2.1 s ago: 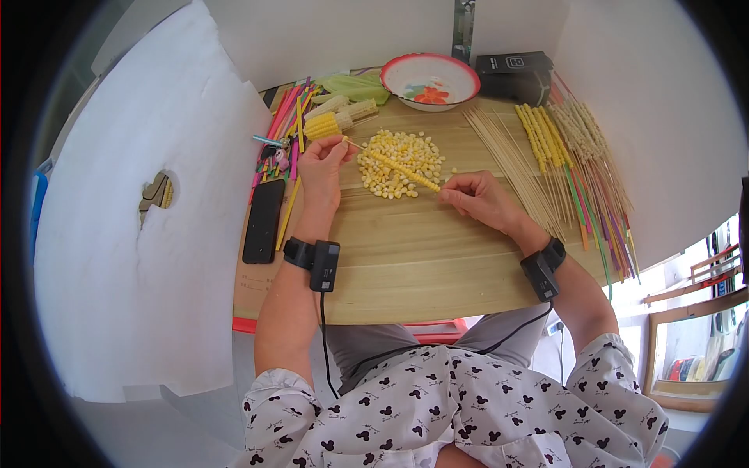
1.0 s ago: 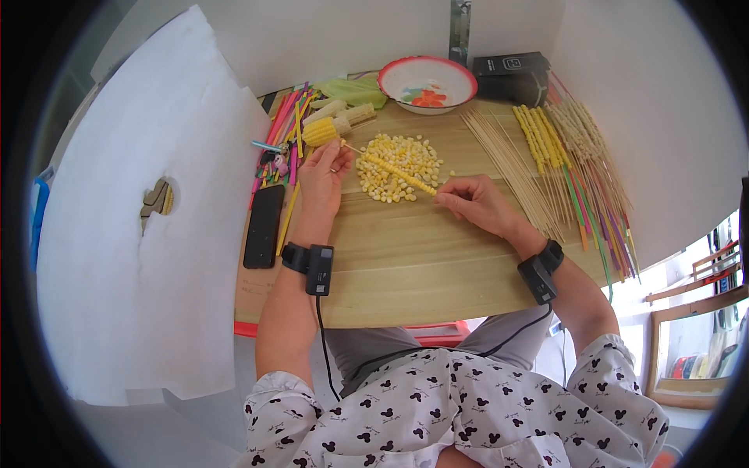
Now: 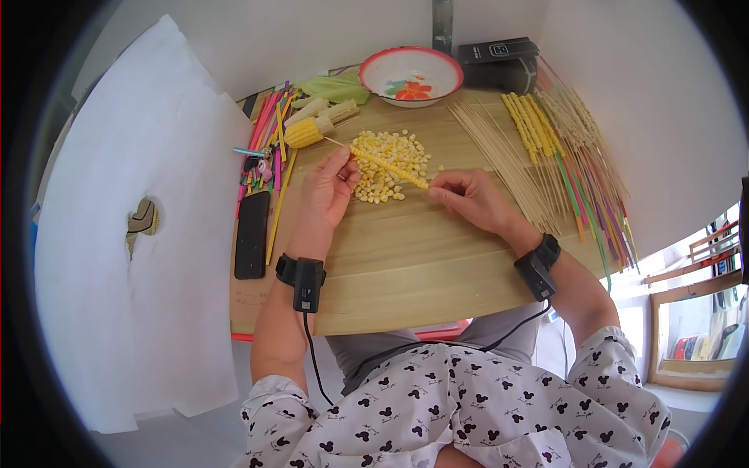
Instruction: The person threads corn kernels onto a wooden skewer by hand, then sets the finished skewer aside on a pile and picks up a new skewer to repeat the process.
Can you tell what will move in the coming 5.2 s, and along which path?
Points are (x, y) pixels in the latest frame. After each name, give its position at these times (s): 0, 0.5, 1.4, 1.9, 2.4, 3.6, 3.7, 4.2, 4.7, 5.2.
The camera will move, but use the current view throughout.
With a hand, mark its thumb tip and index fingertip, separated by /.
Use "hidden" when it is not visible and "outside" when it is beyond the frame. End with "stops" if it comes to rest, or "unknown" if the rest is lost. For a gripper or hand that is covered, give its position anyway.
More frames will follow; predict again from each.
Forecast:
wooden skewer with corn kernels: (385, 165) (383, 164) (402, 148) (403, 149) (401, 149) (384, 170) stops
yellow corn kernel: hidden hidden hidden hidden (369, 154) (325, 142) stops
left hand: (344, 150)/(348, 149) (340, 149)/(346, 143) (391, 199)/(392, 185) (403, 202)/(403, 193) (369, 162)/(369, 156) (318, 148)/(320, 141) stops
right hand: (433, 193)/(435, 199) (432, 192)/(433, 202) (443, 177)/(439, 187) (443, 179)/(439, 189) (441, 180)/(440, 191) (433, 194)/(433, 204) stops

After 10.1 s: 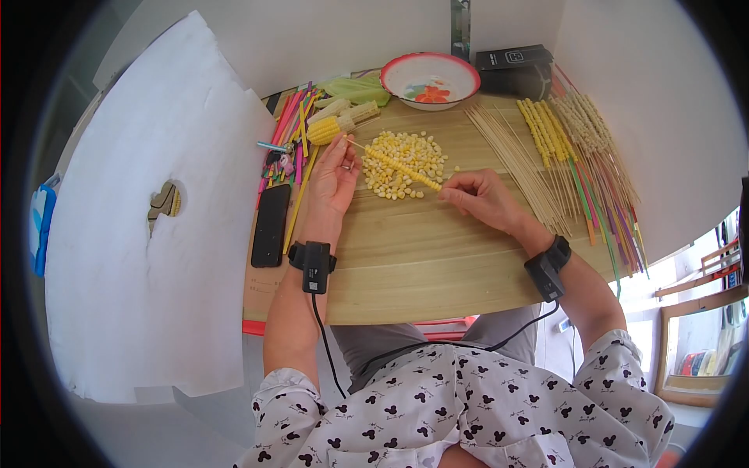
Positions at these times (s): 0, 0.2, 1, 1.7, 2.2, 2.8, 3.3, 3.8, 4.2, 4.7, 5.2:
wooden skewer with corn kernels: (400, 167) (401, 167) (402, 160) (419, 144) (427, 148) (414, 151) (402, 165) stops
yellow corn kernel: (348, 138) (351, 139) (365, 139) hidden hidden hidden hidden hidden hidden hidden hidden
yellow corn kernel: hidden hidden hidden hidden hidden (368, 144) (344, 138) stops
left hand: (342, 143)/(343, 134) (345, 144)/(347, 136) (358, 143)/(363, 136) (385, 154)/(389, 147) (420, 198)/(420, 190) (368, 150)/(368, 142) (339, 144)/(337, 137) stops
right hand: (445, 193)/(447, 202) (445, 193)/(448, 202) (448, 188)/(448, 198) (458, 176)/(455, 186) (461, 175)/(456, 184) (457, 181)/(457, 192) (451, 192)/(450, 201) stops

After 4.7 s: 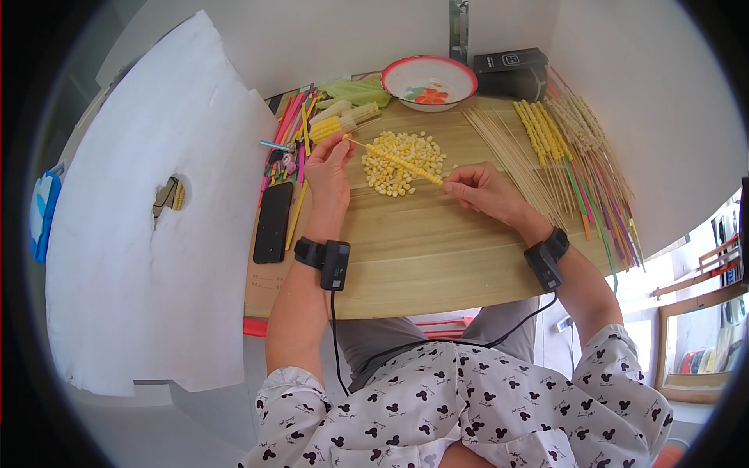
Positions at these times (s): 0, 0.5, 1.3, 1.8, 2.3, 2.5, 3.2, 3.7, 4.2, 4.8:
wooden skewer with corn kernels: (401, 164) (400, 164) (401, 163) (403, 160) (404, 156) (408, 157) (424, 146) (423, 146) (429, 147) (423, 159)
yellow corn kernel: (345, 136) (346, 136) (350, 136) (370, 141) (370, 137) (372, 137) hidden hidden hidden hidden
left hand: (345, 143)/(341, 133) (346, 142)/(343, 134) (350, 143)/(347, 133) (367, 148)/(366, 136) (364, 148)/(366, 133) (367, 148)/(367, 132) (411, 191)/(411, 183) (417, 195)/(412, 190) (417, 192)/(414, 186) (390, 164)/(389, 159)
right hand: (447, 187)/(447, 197) (446, 190)/(447, 199) (447, 188)/(448, 199) (448, 185)/(449, 196) (451, 182)/(448, 194) (453, 180)/(449, 193) (460, 170)/(456, 181) (459, 171)/(455, 181) (459, 174)/(455, 182) (453, 185)/(455, 192)

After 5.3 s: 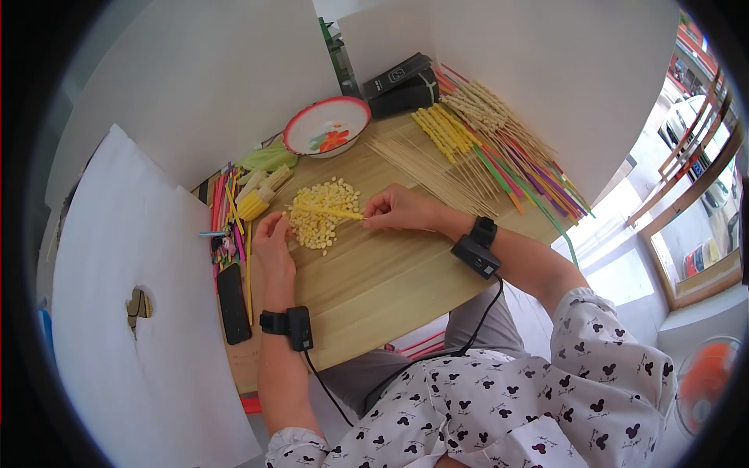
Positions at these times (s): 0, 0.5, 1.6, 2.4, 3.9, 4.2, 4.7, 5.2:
yellow corn kernel: (284, 214) (273, 213) (270, 211) (269, 212) (267, 210) (269, 209) (282, 208) hidden
left hand: (284, 219)/(281, 214) (274, 217)/(270, 212) (270, 217)/(267, 211) (269, 217)/(266, 212) (261, 214)/(263, 210) (263, 214)/(267, 211) (276, 212)/(279, 207) (281, 211)/(283, 204)

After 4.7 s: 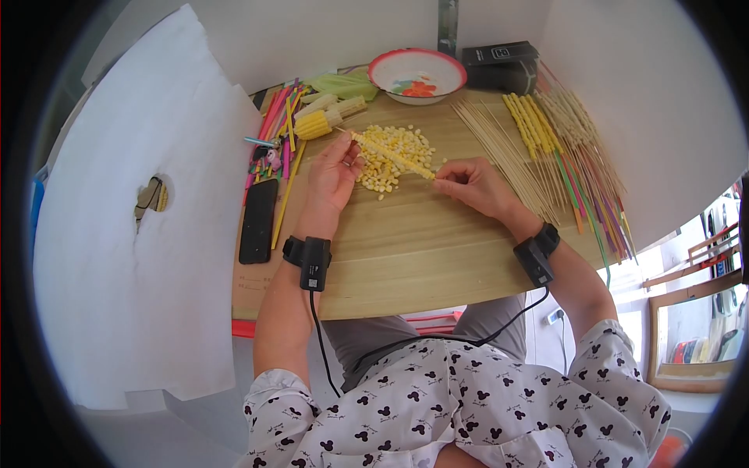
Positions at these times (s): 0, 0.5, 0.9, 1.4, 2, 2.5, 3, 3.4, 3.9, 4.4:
wooden skewer with corn kernels: (391, 156) (395, 152) (406, 142) (404, 144) (395, 152) (391, 156) stops
left hand: (346, 138)/(350, 134) (353, 139)/(356, 133) (391, 177)/(393, 171) (396, 186)/(394, 180) (337, 137)/(340, 132) (328, 135)/(331, 131) stops
right hand: (437, 185)/(442, 189) (440, 179)/(443, 185) (445, 172)/(446, 177) (443, 173)/(445, 179) (439, 179)/(442, 187) stops

